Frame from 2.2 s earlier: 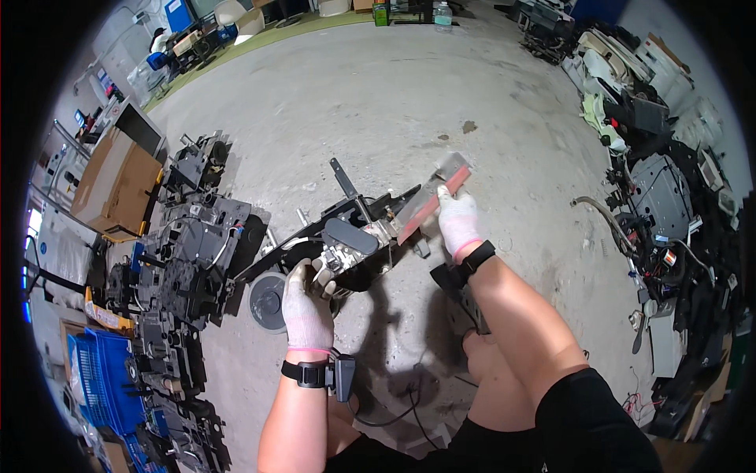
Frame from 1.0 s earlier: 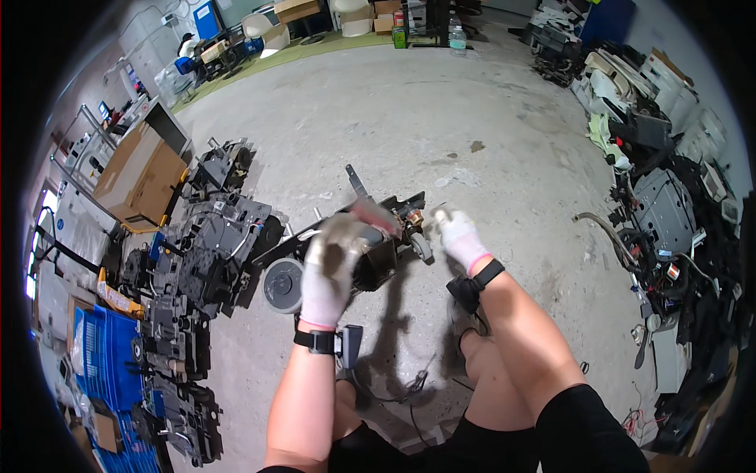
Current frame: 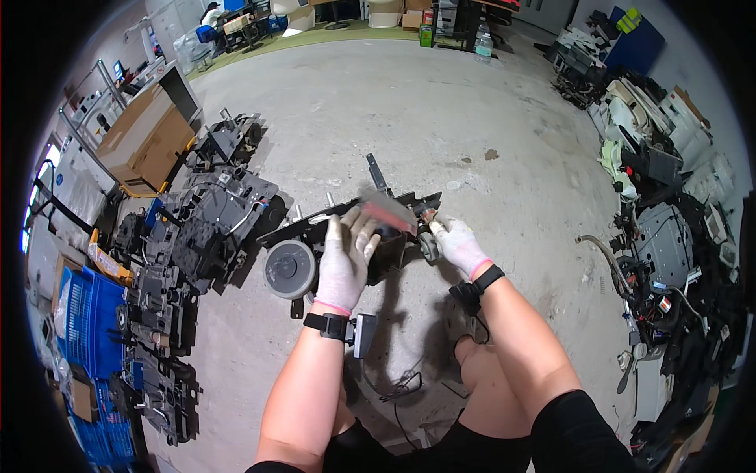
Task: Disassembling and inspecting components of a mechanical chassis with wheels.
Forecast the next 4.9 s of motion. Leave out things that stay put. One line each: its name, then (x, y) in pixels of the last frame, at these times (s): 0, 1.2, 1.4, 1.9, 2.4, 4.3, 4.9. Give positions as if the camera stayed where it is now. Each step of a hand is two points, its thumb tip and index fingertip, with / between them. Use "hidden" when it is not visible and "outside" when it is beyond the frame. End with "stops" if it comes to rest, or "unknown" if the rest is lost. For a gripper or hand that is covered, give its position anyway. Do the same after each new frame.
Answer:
black metal chassis with grey wheel: (352, 239) (371, 238) (376, 238) (376, 248) (355, 237) (359, 242) (344, 236)
hinged silver arm with red rubber strip: (387, 213) (444, 208) stops
left hand: (332, 219)/(358, 213) (248, 241)/(288, 227) (254, 236)/(295, 223) (288, 233)/(315, 233) (279, 253)/(289, 260) (322, 256)/(339, 263) (310, 239)/(317, 249)
right hand: (436, 223)/(435, 221) (443, 212)/(445, 213) (509, 185)/(502, 195) (546, 426)/(540, 428) (505, 460)/(498, 459) (533, 365)/(522, 357) (557, 306)/(539, 301)

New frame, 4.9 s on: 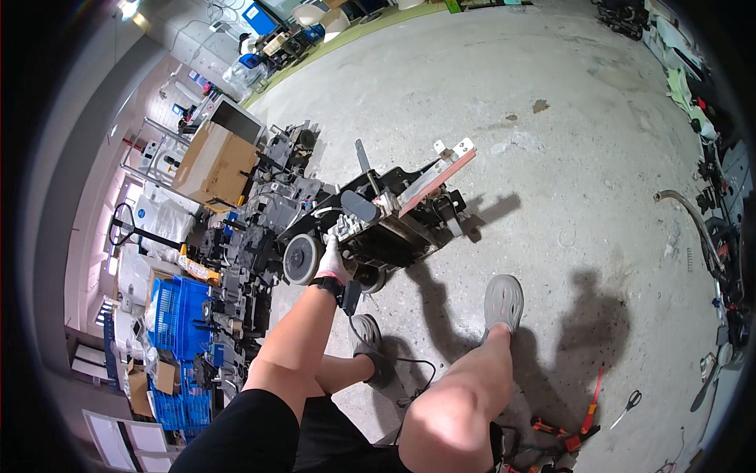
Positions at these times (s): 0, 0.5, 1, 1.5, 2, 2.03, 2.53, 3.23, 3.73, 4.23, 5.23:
black metal chassis with grey wheel: (369, 225) (375, 226) (352, 241) (379, 234) (392, 245) (390, 244) (389, 240) (366, 258) (356, 255) stops
hinged silver arm with red rubber strip: (436, 177) (436, 177) (436, 177) (444, 159) (465, 152) (469, 147) (495, 166) (472, 190) (432, 211) (458, 206) (466, 195)
long black hex key: hidden hidden (605, 246) hidden hidden hidden hidden (514, 220) hidden hidden hidden
left hand: (332, 232)/(346, 240) (342, 231)/(363, 226) (361, 250)/(378, 245) (389, 259)/(381, 248) (379, 269)/(398, 266) (376, 271)/(393, 260) (344, 271)/(375, 256) (364, 275)/(377, 268) (410, 268)/(419, 261) (419, 240)/(439, 225) (416, 242)/(431, 227)
right hand: (549, 301)/(536, 291) (592, 432)/(588, 424) (606, 260)/(601, 262) (466, 161)/(459, 164) (450, 194)/(456, 184) (452, 193)/(457, 185) (471, 204)/(467, 204) (516, 190)/(498, 204) (412, 223)/(423, 215) (397, 205)/(406, 202) (411, 231)/(410, 222)

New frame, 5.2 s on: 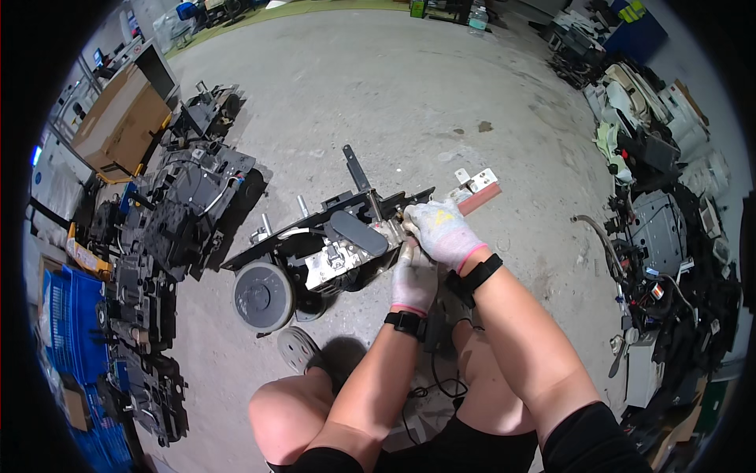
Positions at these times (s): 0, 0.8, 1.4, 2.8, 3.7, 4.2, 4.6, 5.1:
black metal chassis with grey wheel: (327, 252) (323, 249) (306, 250) (317, 241) (338, 251) (360, 228) (360, 229) (349, 225)
hinged silver arm with red rubber strip: (461, 201) (454, 206) (449, 209) (428, 199) (366, 258) (359, 254) stops
left hand: (407, 241)/(421, 226) (416, 248)/(419, 241) (389, 249)/(386, 236) (364, 221)/(357, 226) (327, 232)/(330, 234) (345, 278)/(327, 241) stops
right hand: (415, 230)/(410, 220) (416, 230)/(413, 226) (404, 255)/(395, 221) (425, 195)/(437, 187) (388, 203)/(374, 204) (415, 240)/(407, 241) (394, 241)/(392, 245) (390, 247)/(392, 252)

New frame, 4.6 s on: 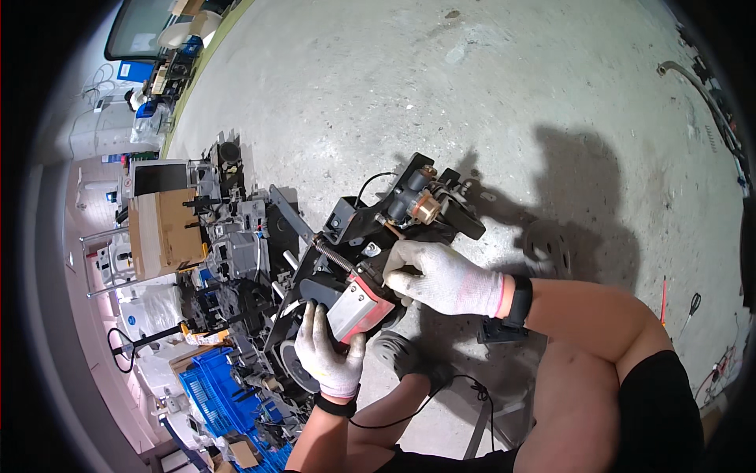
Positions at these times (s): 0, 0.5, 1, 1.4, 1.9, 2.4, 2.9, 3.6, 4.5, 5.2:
black metal chassis with grey wheel: (360, 258) (341, 265) (341, 265) (342, 266) (343, 264) (344, 261) (343, 263) (339, 264) stops
long black hex key: (395, 273) (395, 277) (399, 270) (403, 265) (416, 261) (402, 271) (401, 255) (418, 244) (442, 253) (436, 236)
right hand: (392, 276)/(395, 278) (392, 283)/(401, 285) (404, 282)/(406, 275) (402, 271)/(392, 262) (444, 263)/(436, 256) (423, 261)/(421, 256) (427, 221)/(400, 231) (401, 197)/(417, 265) (446, 271)/(454, 257) (445, 228)/(437, 238)

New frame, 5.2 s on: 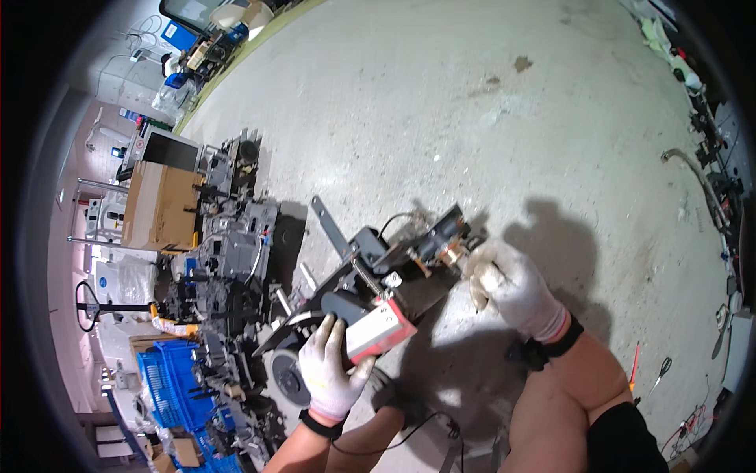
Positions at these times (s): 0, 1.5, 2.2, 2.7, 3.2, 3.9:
long black hex key: (468, 274) (433, 284) (435, 293) stops
right hand: (476, 268)/(468, 276) (469, 248)/(455, 258) (461, 240)/(460, 269) (462, 243)/(459, 272) (464, 248)/(472, 276) (463, 265)/(473, 287)

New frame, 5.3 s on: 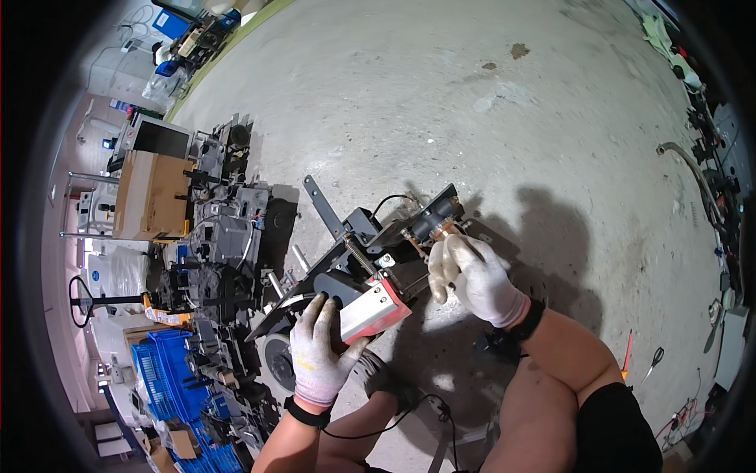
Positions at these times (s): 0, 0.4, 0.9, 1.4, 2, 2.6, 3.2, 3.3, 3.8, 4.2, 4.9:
hinged silver arm with red rubber strip: (371, 312) (372, 313) (350, 318) (350, 318) (370, 314) stops
long black hex key: (455, 240) (426, 284) (381, 347) (392, 334) (409, 263) (411, 253) (412, 253) (403, 259) (407, 257) stops
left hand: (360, 342)/(329, 303) (365, 343)/(333, 306) (384, 360)/(370, 341) (382, 359)/(380, 356) (311, 323)/(323, 323) (313, 325)/(327, 326) (315, 326)/(327, 326) (314, 325)/(327, 326) (314, 325)/(327, 325) (315, 326)/(327, 326) (322, 336)/(329, 335)
right hand: (453, 239)/(451, 272) (490, 214)/(479, 241) (409, 295)/(424, 330) (421, 315)/(432, 344) (452, 216)/(451, 249) (447, 220)/(422, 219) (454, 224)/(434, 225) (454, 224)/(434, 218) (433, 211)/(420, 222) (454, 217)/(436, 214) (440, 222)/(425, 219)

